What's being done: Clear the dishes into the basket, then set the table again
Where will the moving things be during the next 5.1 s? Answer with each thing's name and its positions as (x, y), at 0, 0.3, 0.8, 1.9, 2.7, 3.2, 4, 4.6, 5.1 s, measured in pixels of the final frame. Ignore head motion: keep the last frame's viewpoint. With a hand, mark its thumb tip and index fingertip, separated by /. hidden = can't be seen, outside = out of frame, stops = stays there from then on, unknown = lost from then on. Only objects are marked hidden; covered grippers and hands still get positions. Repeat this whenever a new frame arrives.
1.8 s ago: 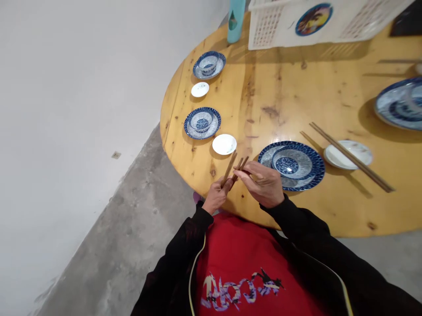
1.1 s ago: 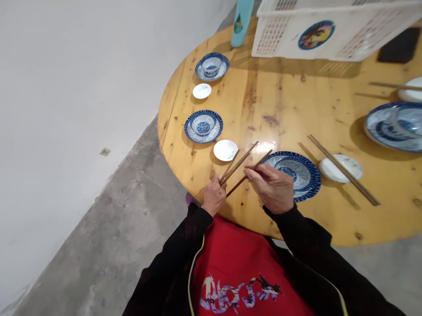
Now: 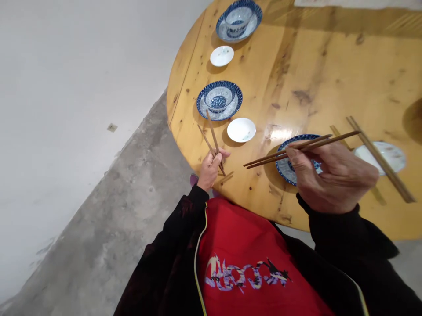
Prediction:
pair of wooden chopsticks: (302, 148) (271, 159) (267, 160) (262, 139) (247, 127) (243, 125) stops
pair of wooden chopsticks: (212, 147) (213, 149) (231, 154) (231, 149) (223, 136) (221, 132) (223, 135) (223, 131) (221, 130)
left hand: (221, 153)/(225, 154) (220, 155)/(225, 154) (233, 164)/(236, 166) (229, 166)/(230, 171) (226, 150)/(223, 162) (222, 145)/(221, 156) (225, 147)/(227, 157) (225, 144)/(226, 153) (223, 143)/(223, 153)
right hand: (291, 150)/(282, 150) (268, 157)/(264, 163) (265, 159)/(264, 162) (263, 135)/(264, 137) (251, 115)/(256, 116) (248, 113)/(252, 114) (246, 113)/(249, 114) (249, 113)/(252, 115) (249, 112)/(250, 116)

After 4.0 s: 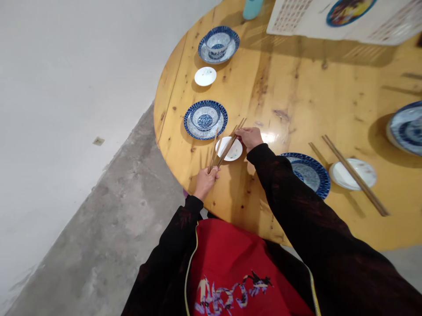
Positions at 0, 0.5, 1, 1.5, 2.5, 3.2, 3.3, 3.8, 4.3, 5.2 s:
pair of wooden chopsticks: (230, 144) (232, 143) (230, 143) (224, 150) stops
pair of wooden chopsticks: (213, 155) (212, 151) (210, 150) (197, 153) (166, 186) (149, 156) (155, 135) (162, 90) (154, 86) (165, 78)
left hand: (216, 167)/(218, 177) (215, 165)/(217, 173) (214, 163)/(214, 172) (202, 165)/(205, 173) (160, 195)/(175, 198) (133, 188)/(142, 187) (131, 181)/(140, 181) (124, 148)/(131, 152) (123, 121)/(130, 126) (143, 90)/(152, 93)

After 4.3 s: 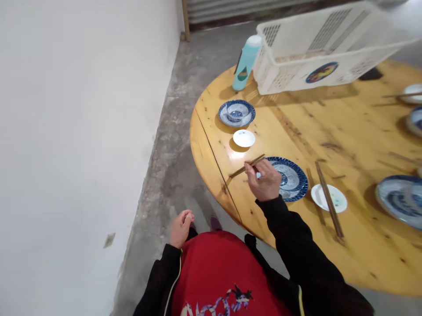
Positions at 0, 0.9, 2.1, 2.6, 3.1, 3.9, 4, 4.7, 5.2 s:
pair of wooden chopsticks: (247, 166) (237, 150) (240, 128) (245, 129) stops
left hand: (191, 212)/(193, 213) (205, 169)/(210, 167) (220, 142)/(217, 152) (225, 141)/(223, 147) (227, 140)/(224, 146) (227, 136)/(223, 143) (226, 136)/(223, 143) (224, 135)/(219, 142) (200, 133)/(198, 139)
right hand: (247, 164)/(244, 167) (241, 141)/(243, 149) (245, 123)/(245, 130) (257, 121)/(258, 125) (256, 122)/(256, 127) (258, 125)/(258, 129) (258, 125)/(257, 129) unknown

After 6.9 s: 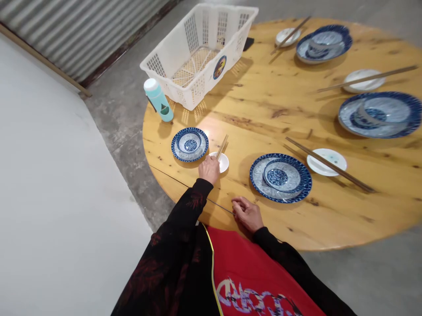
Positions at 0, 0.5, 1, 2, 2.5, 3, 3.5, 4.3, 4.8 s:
pair of wooden chopsticks: (329, 164) (329, 164) (329, 164) (329, 164) (329, 164) (329, 164) (329, 164) (325, 162) (369, 176)
pair of wooden chopsticks: (220, 151) (220, 150) (219, 151) (216, 159) (220, 152) (220, 152) (222, 146) (343, 171) (369, 171)
left hand: (218, 163)/(213, 162) (217, 164)/(213, 163) (217, 164)/(213, 163) (209, 175)/(207, 172) (217, 163)/(214, 161) (219, 159)/(211, 158) (218, 159)/(215, 161) (358, 183)/(341, 189) (400, 178)/(376, 185)
right hand: (232, 202)/(232, 204) (232, 202)/(232, 204) (233, 202)/(231, 204) (234, 204)/(233, 204) (233, 203)/(231, 204) (234, 203)/(231, 204) (253, 209)/(249, 213) (344, 186)/(341, 190) (357, 217)/(347, 224)

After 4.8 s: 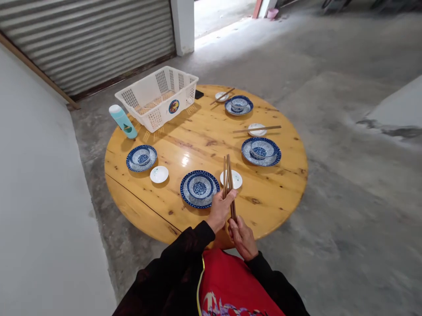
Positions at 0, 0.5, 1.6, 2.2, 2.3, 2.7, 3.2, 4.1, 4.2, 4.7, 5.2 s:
pair of wooden chopsticks: (226, 184) (225, 191) (355, 227) (421, 220) (413, 208) (334, 149) (291, 140) (293, 132) (289, 127) (305, 108) (295, 113)
pair of wooden chopsticks: (258, 129) (258, 129) (258, 129) (258, 129) (258, 129) (258, 129) (258, 129) (257, 130) (266, 125) (275, 127) (292, 114)
left hand: (237, 189)/(236, 195) (226, 191)/(231, 202) (379, 222)/(361, 233) outside outside (369, 142)/(374, 157) (303, 131)/(311, 141) (295, 119)/(299, 126) (291, 115)/(290, 122) (311, 94)/(309, 107) (311, 96)/(313, 110)
right hand: (229, 219)/(230, 226) (223, 223)/(223, 232) (356, 264)/(333, 268) outside/(395, 258) outside/(391, 245) (361, 175)/(360, 189) (322, 155)/(319, 167) (280, 133)/(281, 135) (290, 132)/(289, 138) (304, 134)/(303, 138) (319, 123)/(310, 131)

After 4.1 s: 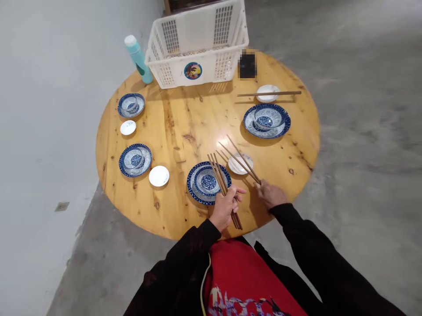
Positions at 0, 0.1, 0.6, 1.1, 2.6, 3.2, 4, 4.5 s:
pair of wooden chopsticks: (225, 190) (232, 184) (265, 184) (256, 179) outside (391, 92) (335, 85) (328, 77)
pair of wooden chopsticks: (241, 162) (248, 164) (256, 176) (265, 178) hidden hidden hidden hidden
pair of wooden chopsticks: (270, 94) (270, 94) (270, 94) (270, 94) (270, 94) (270, 94) (276, 91) (279, 87)
left hand: (236, 182)/(245, 194) (242, 175)/(250, 183) (288, 176)/(285, 190) (281, 178)/(278, 196) outside (418, 77)/(405, 102) (345, 71)/(352, 86) (328, 59)/(328, 74)
right hand: (255, 185)/(258, 189) (256, 193)/(253, 198) (264, 209)/(265, 212) (271, 214)/(260, 211) (392, 190)/(373, 187) (381, 133)/(362, 137) (306, 87)/(300, 86) (303, 83)/(304, 93)

